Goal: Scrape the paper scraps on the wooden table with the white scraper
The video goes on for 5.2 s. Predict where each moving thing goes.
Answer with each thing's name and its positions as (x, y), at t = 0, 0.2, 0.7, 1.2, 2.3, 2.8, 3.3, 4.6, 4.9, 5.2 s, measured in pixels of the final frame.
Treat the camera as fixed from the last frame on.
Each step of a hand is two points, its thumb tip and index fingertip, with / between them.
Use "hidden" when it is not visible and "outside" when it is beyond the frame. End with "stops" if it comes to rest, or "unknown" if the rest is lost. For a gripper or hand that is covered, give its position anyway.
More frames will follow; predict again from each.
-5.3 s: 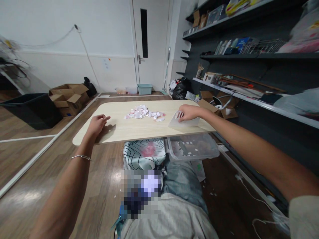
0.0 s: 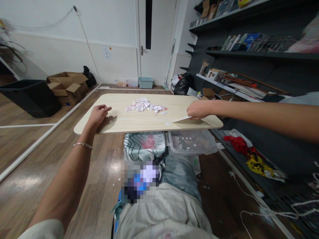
white slotted plastic scraper: (184, 119) (185, 120) (185, 122) (188, 113) (191, 111) (192, 116) (195, 110) (190, 112) (189, 114) (191, 115)
left hand: (114, 109)/(104, 110) (114, 109)/(104, 110) (114, 109)/(105, 110) (114, 109)/(105, 110) (113, 109)/(104, 111) (112, 109)/(105, 111) (111, 108)/(103, 110) (110, 118)/(109, 115) (109, 121)/(108, 116) (109, 121)/(105, 116)
right hand: (191, 118)/(194, 121) (190, 119)/(193, 121) (193, 123)/(196, 124) (192, 114)/(192, 116) (196, 110)/(194, 107) (190, 119)/(194, 112) (197, 110)/(198, 112) (195, 114)/(192, 112) (194, 116)/(191, 114) (196, 117)/(194, 116)

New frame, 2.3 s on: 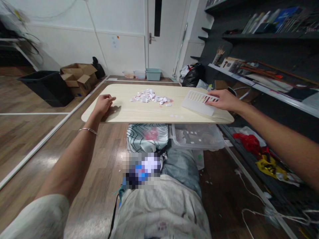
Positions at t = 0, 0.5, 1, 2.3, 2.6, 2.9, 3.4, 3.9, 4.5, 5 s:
white slotted plastic scraper: (199, 104) (199, 109) (203, 102) (197, 105) (196, 107) (198, 108) (197, 103) (191, 106) (196, 107) (197, 107)
left hand: (117, 98)/(109, 100) (117, 99)/(110, 101) (116, 98)/(108, 99) (115, 108)/(114, 106) (114, 111)/(114, 107) (114, 111)/(111, 106) (118, 105)/(117, 103) stops
right hand: (205, 102)/(203, 99) (197, 112)/(202, 105) (206, 102)/(206, 105) (203, 106)/(200, 105) (201, 108)/(199, 107) (204, 110)/(201, 108) (201, 106)/(201, 106) (196, 109)/(196, 106) (201, 108)/(200, 106) (202, 109)/(201, 105)

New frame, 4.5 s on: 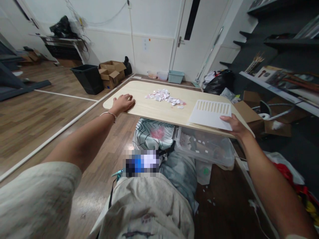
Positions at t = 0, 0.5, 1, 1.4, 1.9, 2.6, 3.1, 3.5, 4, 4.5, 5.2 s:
white slotted plastic scraper: (211, 115) (211, 116) (211, 109) (207, 95) (191, 100) (187, 105) (189, 108) (193, 105) (201, 102) (199, 106) (208, 110)
right hand: (216, 117)/(216, 115) (216, 118)/(217, 114) (215, 113)/(218, 112) (207, 97)/(209, 101) (195, 103)/(199, 106) (190, 110)/(197, 115) (195, 111)/(198, 115) (197, 109)/(201, 114) (204, 103)/(207, 106) (206, 106)/(208, 107) unknown

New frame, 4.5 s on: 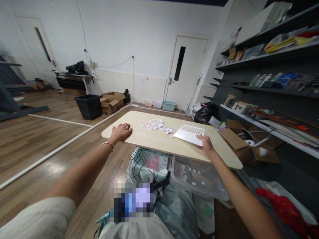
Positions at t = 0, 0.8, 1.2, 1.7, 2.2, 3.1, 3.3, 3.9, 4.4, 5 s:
white slotted plastic scraper: (189, 135) (197, 139) (202, 142) (206, 142) (210, 148) (205, 144) (203, 146) (205, 142) (196, 138) (196, 140)

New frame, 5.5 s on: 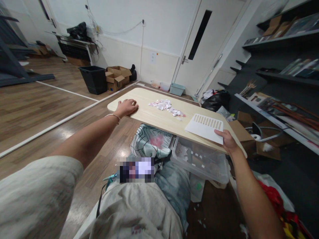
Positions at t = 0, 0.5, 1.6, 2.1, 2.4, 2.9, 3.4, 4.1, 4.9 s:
white slotted plastic scraper: (205, 128) (207, 128) (207, 133) (206, 136) (209, 124) (199, 123) (203, 126) (199, 127) (194, 127)
right hand: (211, 132)/(209, 130) (210, 133)/(213, 133) (213, 138)/(212, 135) (213, 138)/(214, 138) (212, 130)/(215, 130) (202, 126)/(206, 126) (208, 129)/(208, 130) (199, 129)/(198, 130) (195, 130)/(194, 132)

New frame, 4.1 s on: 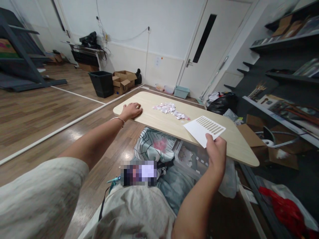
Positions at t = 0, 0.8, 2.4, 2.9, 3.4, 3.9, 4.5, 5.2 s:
white slotted plastic scraper: (204, 131) (198, 131) (206, 137) (204, 135) (209, 140) (212, 138) (194, 132) (200, 133)
right hand: (204, 132)/(203, 134) (200, 134)/(198, 135) (208, 139)/(204, 142) (206, 140)/(204, 144) (211, 144)/(207, 150) (211, 141)/(206, 145) (196, 134)/(191, 138) (200, 135)/(196, 139)

